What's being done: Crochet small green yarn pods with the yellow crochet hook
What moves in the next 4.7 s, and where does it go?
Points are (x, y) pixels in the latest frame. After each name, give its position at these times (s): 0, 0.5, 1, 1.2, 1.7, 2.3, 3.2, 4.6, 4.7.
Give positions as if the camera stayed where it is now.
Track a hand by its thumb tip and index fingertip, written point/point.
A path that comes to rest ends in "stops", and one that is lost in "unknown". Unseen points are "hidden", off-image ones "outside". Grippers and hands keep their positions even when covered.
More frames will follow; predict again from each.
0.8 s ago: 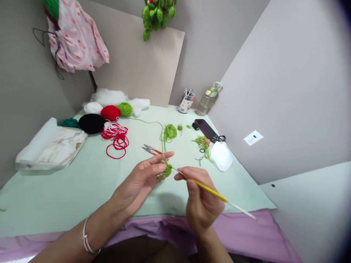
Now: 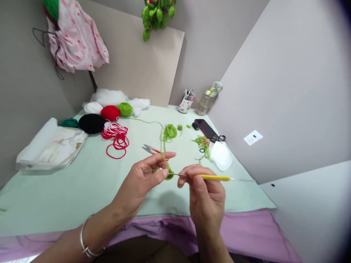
yellow crochet hook: (211, 178) (201, 193) (208, 172) (208, 168) (188, 209) (202, 182) (211, 181) (208, 190) (208, 189)
small green crochet piece: (169, 174) (171, 173) (173, 173) (172, 174) (171, 172) (174, 175) (165, 168) (173, 174) (173, 174)
left hand: (171, 168)/(174, 155) (175, 164)/(177, 156) (175, 172)/(175, 155) (173, 170)/(176, 156) (175, 169)/(175, 154) (176, 171)/(177, 157) (169, 163)/(167, 162) (176, 171)/(174, 162) (177, 172)/(175, 161)
right hand: (194, 174)/(187, 173) (181, 176)/(177, 170) (191, 168)/(184, 167) (197, 167)/(188, 168) (175, 181)/(168, 174) (186, 172)/(178, 170) (191, 172)/(184, 171) (186, 177)/(179, 171) (187, 176)/(180, 170)

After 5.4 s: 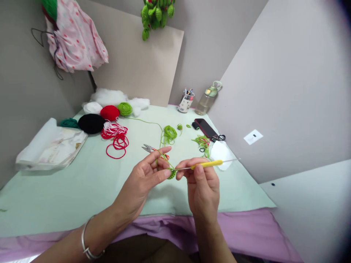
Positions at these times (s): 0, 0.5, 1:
yellow crochet hook: (207, 164) (181, 203) (202, 176)
right hand: (196, 164)/(187, 166) (174, 180)/(168, 173) (179, 167)/(170, 164)

